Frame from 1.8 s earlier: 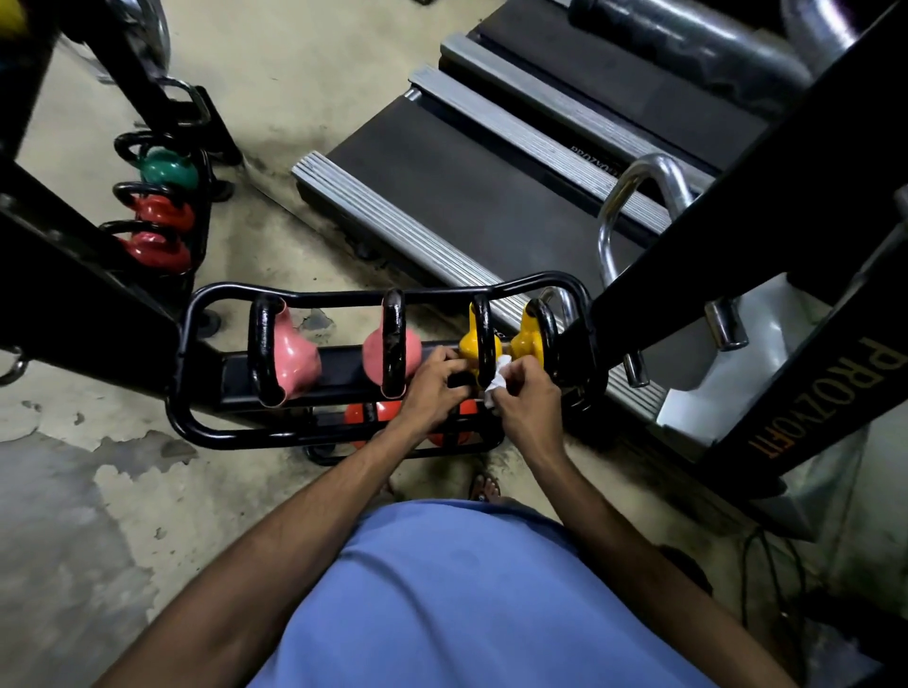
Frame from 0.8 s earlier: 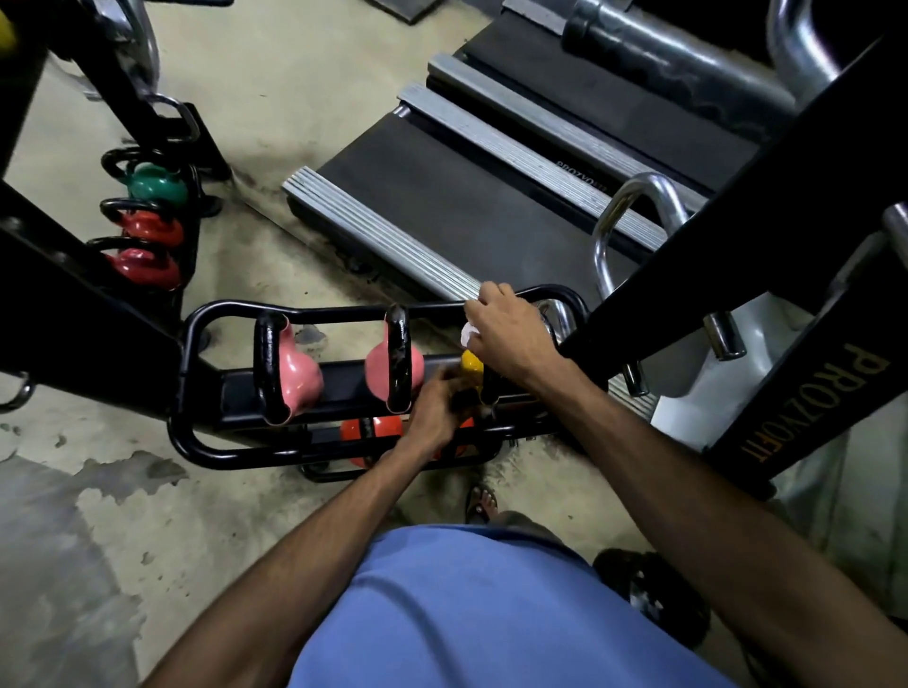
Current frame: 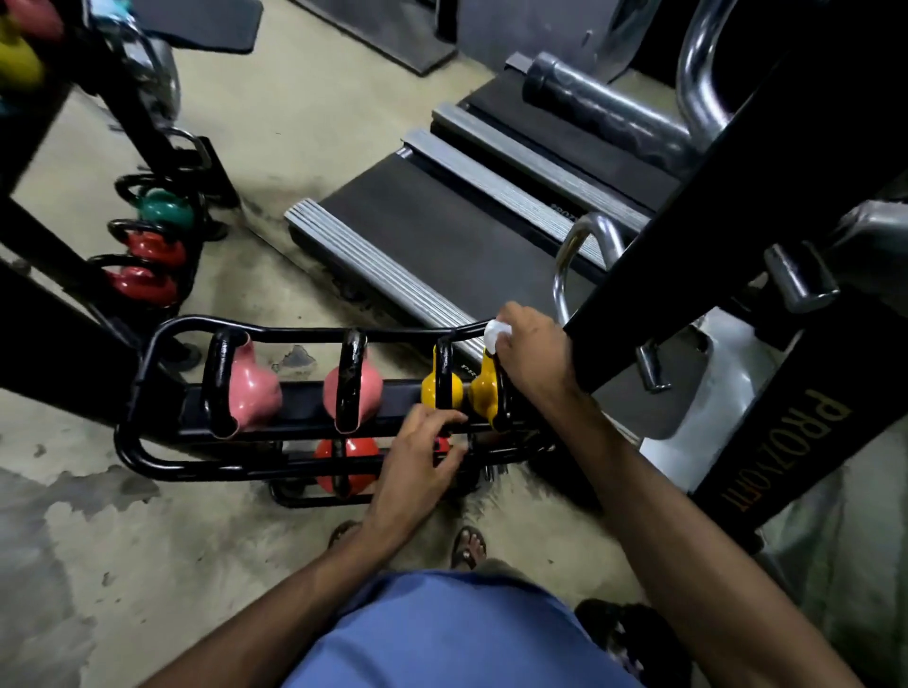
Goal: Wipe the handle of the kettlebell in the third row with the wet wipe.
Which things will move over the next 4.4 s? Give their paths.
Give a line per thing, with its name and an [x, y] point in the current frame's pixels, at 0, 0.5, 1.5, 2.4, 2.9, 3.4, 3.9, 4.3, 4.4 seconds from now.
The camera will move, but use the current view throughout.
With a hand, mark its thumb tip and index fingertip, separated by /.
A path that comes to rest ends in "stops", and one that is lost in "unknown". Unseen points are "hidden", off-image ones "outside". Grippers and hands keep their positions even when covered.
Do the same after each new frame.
white wet wipe: [495, 335] [483, 345] [510, 344] [485, 353] [485, 374] [506, 395] [498, 379] [501, 408] [507, 398]
left hand: [463, 444]/[464, 418] [520, 408]/[507, 412] [507, 411]/[504, 412] [496, 409]/[499, 408] [499, 407]/[499, 404] [500, 413]/[503, 408] [500, 427]/[508, 408] stops
right hand: [509, 334]/[507, 326] [503, 346]/[501, 351] [511, 347]/[499, 351] [498, 380]/[492, 380] [509, 365]/[501, 366] [518, 393]/[507, 385] [503, 380]/[497, 377] [508, 408]/[503, 411] [515, 399]/[513, 393]

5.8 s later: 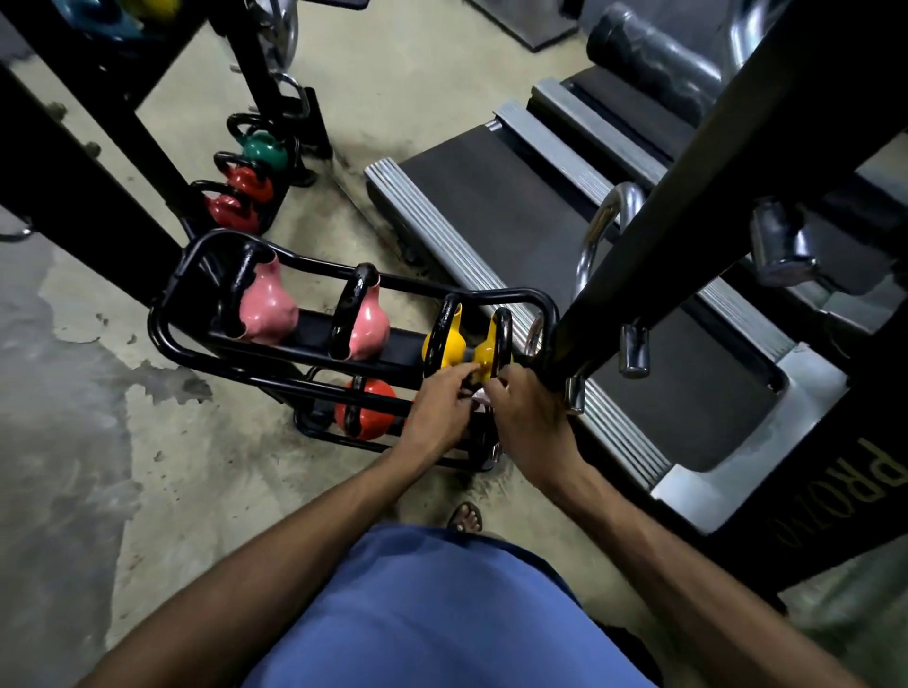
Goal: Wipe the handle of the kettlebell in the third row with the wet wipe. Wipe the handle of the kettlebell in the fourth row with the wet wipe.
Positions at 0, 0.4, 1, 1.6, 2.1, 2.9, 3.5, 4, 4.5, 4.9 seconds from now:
white wet wipe: [481, 396] [507, 366] [503, 372] [499, 377] [498, 377] [458, 407] [388, 473] [340, 492] [369, 401] [371, 363]
left hand: [468, 398]/[481, 366] [508, 346]/[516, 327] [506, 349]/[511, 350] [506, 333]/[514, 322] [503, 340]/[513, 332] [502, 353]/[514, 334] [373, 466]/[379, 460] [330, 490]/[331, 486] [356, 436]/[351, 402] [359, 433]/[357, 398]
right hand: [500, 408]/[495, 396] [517, 363]/[521, 375] [478, 380]/[476, 385] [496, 381]/[511, 349] [503, 385]/[501, 377] [471, 407]/[467, 404] [403, 483]/[396, 464] [352, 492]/[353, 485] [376, 404]/[375, 400] [372, 369]/[372, 369]

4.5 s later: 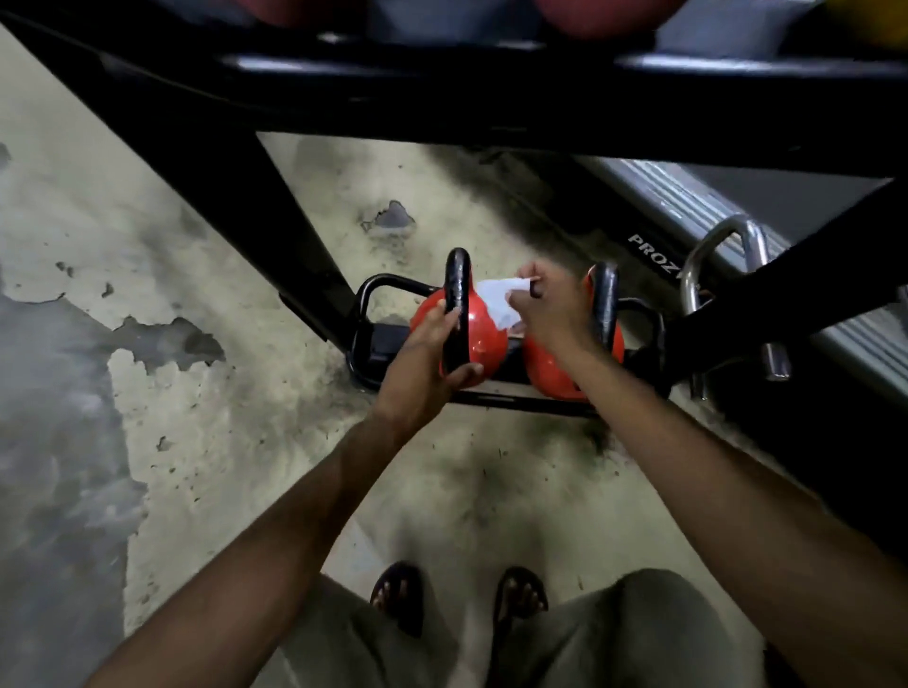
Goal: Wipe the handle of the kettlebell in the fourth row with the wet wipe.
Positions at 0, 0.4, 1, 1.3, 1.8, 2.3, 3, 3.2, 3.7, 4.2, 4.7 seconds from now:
white wet wipe: [501, 299] [470, 250] [474, 264] [471, 278] hidden hidden [445, 245] [444, 258] [441, 288] [431, 273] [474, 293]
left hand: [479, 370]/[459, 309] [471, 370]/[463, 305] [474, 370]/[462, 303] [474, 372]/[463, 304] [469, 373]/[452, 305] [463, 381]/[438, 304] [457, 384]/[457, 340] stops
right hand: [515, 303]/[512, 296] [473, 263]/[473, 261] [474, 278]/[466, 277] [462, 282]/[470, 276] [433, 266]/[442, 266] [458, 243]/[465, 250] [457, 252]/[453, 259] [440, 286]/[449, 291] [456, 294]/[439, 290] [439, 276]/[438, 277] [470, 292]/[463, 286]

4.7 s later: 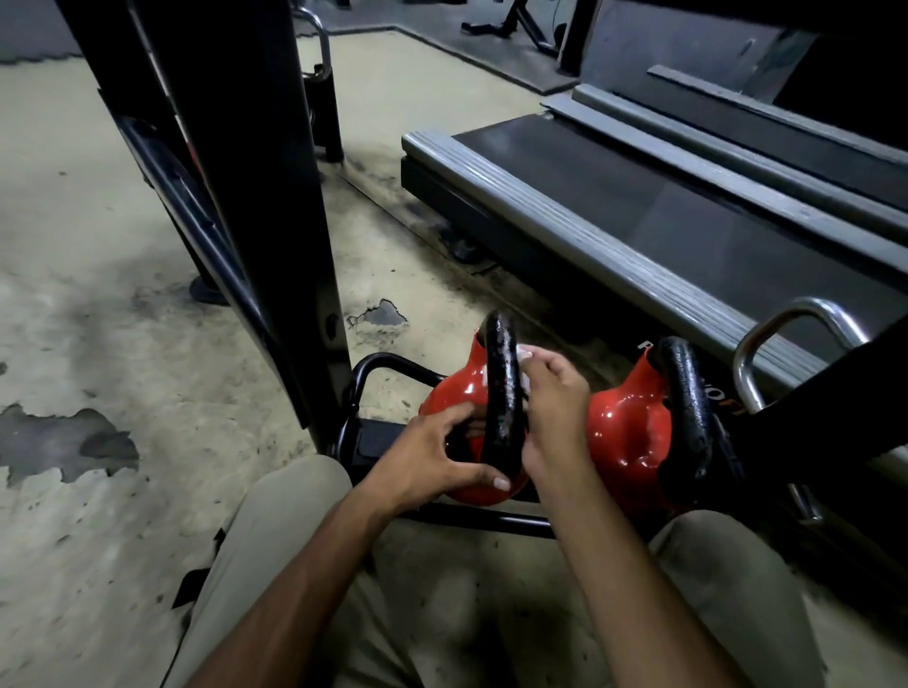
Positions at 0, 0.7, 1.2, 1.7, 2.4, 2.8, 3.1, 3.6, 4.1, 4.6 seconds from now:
white wet wipe: [524, 360] [495, 355] [475, 351] [485, 350] [520, 376] [521, 387] [523, 396] [522, 388] [521, 400] [526, 402]
left hand: [507, 483]/[501, 420] [512, 481]/[502, 412] [508, 478]/[499, 420] [508, 483]/[510, 413] [514, 485]/[485, 382] [498, 474]/[494, 429] stops
right hand: [519, 358]/[509, 352] [479, 363]/[485, 367] [500, 364]/[475, 345] [479, 388]/[472, 378] [531, 388]/[524, 369] [469, 394]/[472, 395] [529, 392]/[523, 396] [523, 386]/[525, 386] [514, 394]/[513, 395] [525, 402]/[522, 396]

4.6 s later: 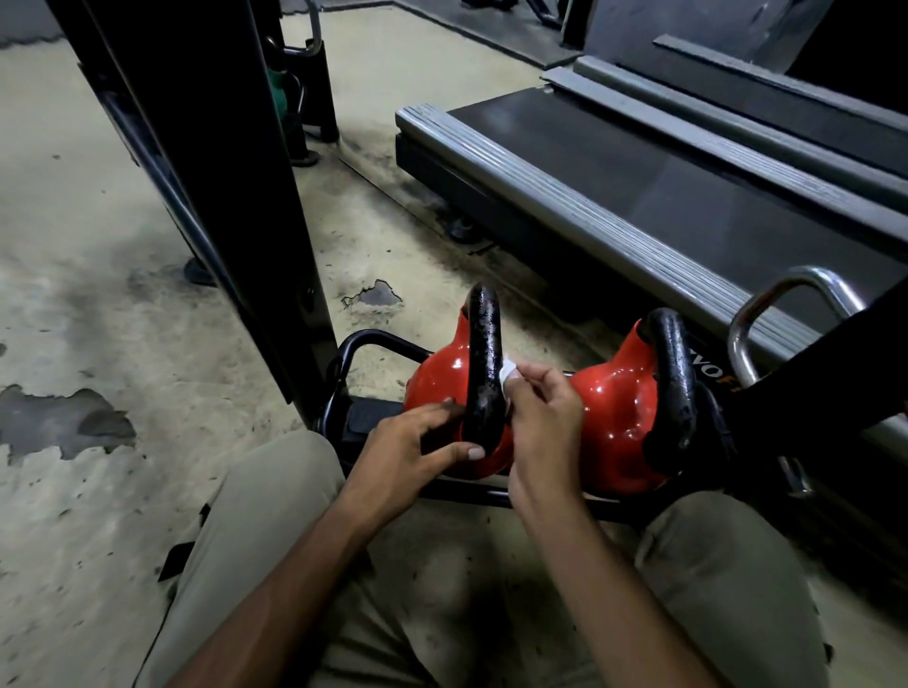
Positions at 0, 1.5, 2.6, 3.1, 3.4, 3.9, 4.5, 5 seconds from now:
white wet wipe: [508, 374] [469, 402] [456, 394] [461, 427] [472, 432] [492, 439] [512, 385] [654, 326]
left hand: [480, 452]/[474, 404] [470, 463]/[476, 416] [471, 460]/[463, 400] [463, 454]/[462, 401] [463, 460]/[463, 402] [462, 468]/[460, 396] [466, 440]/[463, 397] [576, 397]/[561, 341]
right hand: [507, 375]/[504, 367] [489, 421]/[473, 408] [488, 391]/[474, 375] [479, 444]/[475, 441] [454, 417]/[472, 409] [501, 430]/[503, 440] [504, 385]/[497, 376] [654, 321]/[654, 330]

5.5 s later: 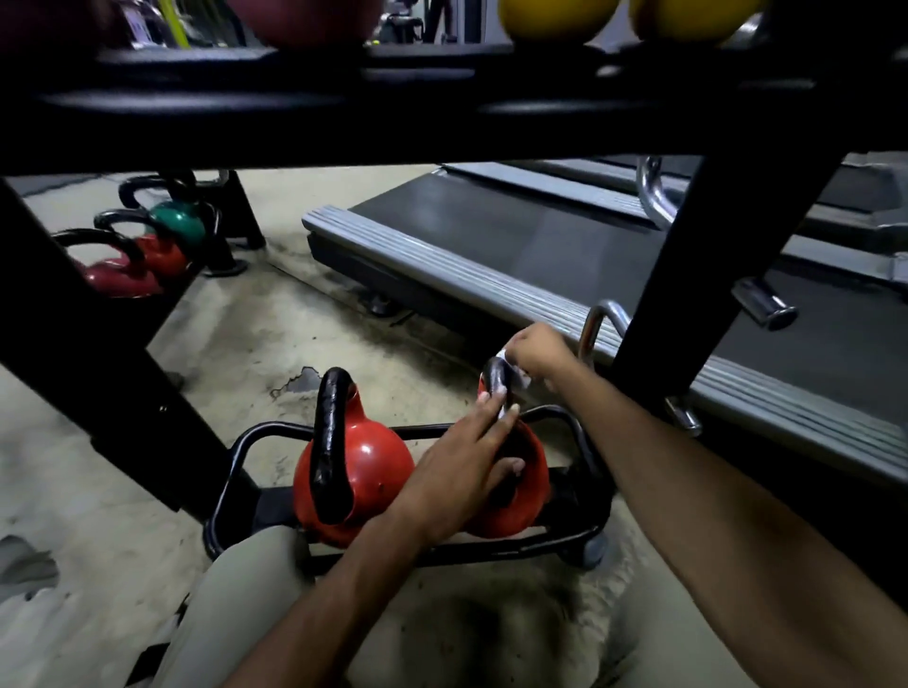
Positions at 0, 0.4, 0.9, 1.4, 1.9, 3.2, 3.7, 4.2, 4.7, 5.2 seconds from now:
white wet wipe: [511, 363] [477, 365] [517, 382] [468, 387] [523, 385] [479, 399] [467, 391] [511, 392] [517, 389] [470, 384]
left hand: [519, 457]/[514, 399] [521, 457]/[515, 396] [503, 502]/[489, 425] [494, 502]/[498, 447] [495, 502]/[501, 444] [494, 502]/[504, 451] [494, 503]/[498, 448] [496, 508]/[482, 416] stops
right hand: [516, 359]/[506, 370] [481, 366]/[477, 370] [510, 386]/[508, 375] [477, 376]/[483, 381] [525, 394]/[526, 389] [508, 401]/[486, 396] [479, 388]/[474, 387] [506, 398]/[500, 389] [512, 392]/[508, 391] [470, 398]/[485, 411]

